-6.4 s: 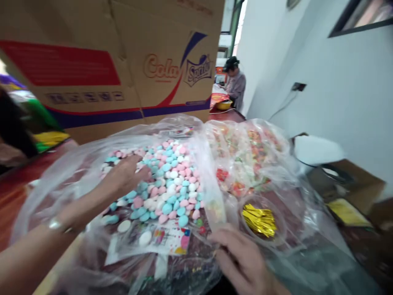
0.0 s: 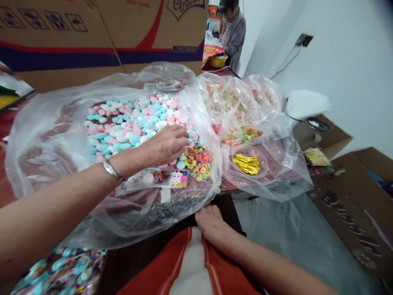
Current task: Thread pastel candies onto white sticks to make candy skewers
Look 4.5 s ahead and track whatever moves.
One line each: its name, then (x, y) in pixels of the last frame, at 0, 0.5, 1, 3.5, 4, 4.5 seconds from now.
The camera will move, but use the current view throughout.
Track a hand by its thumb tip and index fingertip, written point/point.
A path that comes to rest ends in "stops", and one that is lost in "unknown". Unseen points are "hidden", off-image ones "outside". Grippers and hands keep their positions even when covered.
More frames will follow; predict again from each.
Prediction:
right hand: (202, 217)/(197, 217) (196, 213)/(194, 214) (201, 210)/(195, 210) unknown

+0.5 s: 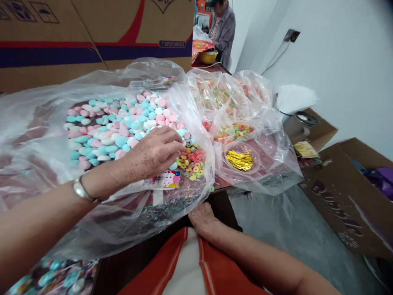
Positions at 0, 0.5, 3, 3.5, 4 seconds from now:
left hand: (181, 152)/(185, 154) (212, 189)/(217, 193) (176, 150)/(177, 155) (169, 139)/(175, 137) (179, 145)/(184, 140)

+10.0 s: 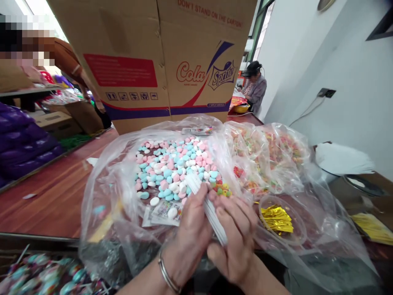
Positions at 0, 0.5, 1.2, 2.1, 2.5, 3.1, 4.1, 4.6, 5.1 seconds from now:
bundle of white sticks: (208, 209) (194, 206) (149, 209) (127, 220) (145, 219) (156, 217) (170, 217) (171, 215) (172, 213)
single white skewer stick: hidden hidden hidden (148, 208) (164, 215) (172, 217) (187, 214) (190, 212) (193, 210)
white round candy: (173, 213) (173, 213) hidden hidden hidden (191, 198) (194, 199) (189, 207) (184, 214)
blue round candy: hidden hidden hidden hidden hidden (196, 192) (200, 190) (193, 196) (186, 211)
left hand: (207, 183)/(209, 190) (204, 192)/(206, 200) (169, 203)/(172, 210) (148, 216)/(148, 214) (157, 224)/(160, 228) (168, 221)/(167, 236) (183, 221)/(180, 234) unknown
right hand: (219, 251)/(222, 217) (236, 239)/(239, 205) (207, 203)/(202, 203) (174, 220)/(170, 220) (174, 232)/(165, 221) (194, 196)/(194, 190) (200, 192)/(199, 185) (196, 203)/(190, 191) (192, 221)/(183, 202)

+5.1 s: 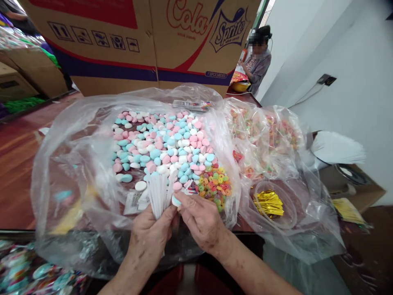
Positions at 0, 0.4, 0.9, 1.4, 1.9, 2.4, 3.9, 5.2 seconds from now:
bundle of white sticks: (160, 199) (166, 198) (175, 199) (184, 197) (181, 196) hidden (162, 198) (147, 199)
single white skewer stick: (185, 196) (188, 194) (195, 195) (202, 193) (200, 195) hidden (180, 192) (169, 188)
white round candy: (175, 202) (184, 199) (190, 203) (197, 199) (196, 200) hidden (177, 199) (165, 197)
blue round candy: (177, 198) (188, 195) (194, 198) (200, 196) (200, 195) hidden (180, 193) (168, 190)
orange gummy ring: hidden hidden hidden (211, 183) (207, 185) (199, 191) (184, 188) (171, 184)
left hand: (179, 204)/(176, 215) (183, 204)/(180, 223) (188, 207)/(183, 224) (195, 203)/(191, 216) (195, 204)/(192, 214) unknown
right hand: (184, 210)/(173, 190) (219, 182)/(217, 180) (218, 183)/(215, 184) (213, 184)/(210, 183) (214, 188)/(208, 184) (206, 197)/(199, 196) (203, 172)/(199, 169) (199, 184)/(195, 187)

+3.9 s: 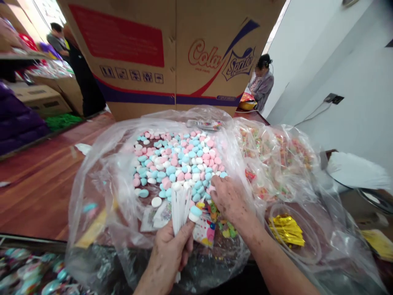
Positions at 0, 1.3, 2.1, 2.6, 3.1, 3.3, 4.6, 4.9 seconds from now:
bundle of white sticks: (179, 215) (166, 216) (186, 214) (187, 215) (185, 217) (182, 218) stops
single white skewer stick: (196, 210) (186, 206) (202, 213) (202, 214) stops
white round candy: (193, 217) (183, 214) (198, 220) (197, 221) stops
blue round candy: (196, 211) (185, 207) (202, 214) (200, 215) (200, 215) stops
pink round candy: hidden hidden (219, 198) (212, 199) (207, 205) (203, 209) stops
orange gummy ring: (200, 206) (188, 201) (206, 210) (205, 209) (203, 210) stops
left hand: (195, 219)/(190, 239) (183, 219)/(178, 239) (195, 224)/(192, 241) (195, 225)/(193, 238) (197, 227)/(194, 237) (197, 226)/(191, 238) (198, 221)/(190, 242) (197, 222)/(191, 241)
right hand: (216, 190)/(213, 187) (214, 203)/(210, 206) (217, 197)/(219, 194) (212, 200)/(208, 193) (215, 212)/(204, 196) (212, 218)/(201, 201) (222, 200)/(218, 200) (221, 200)/(214, 198)

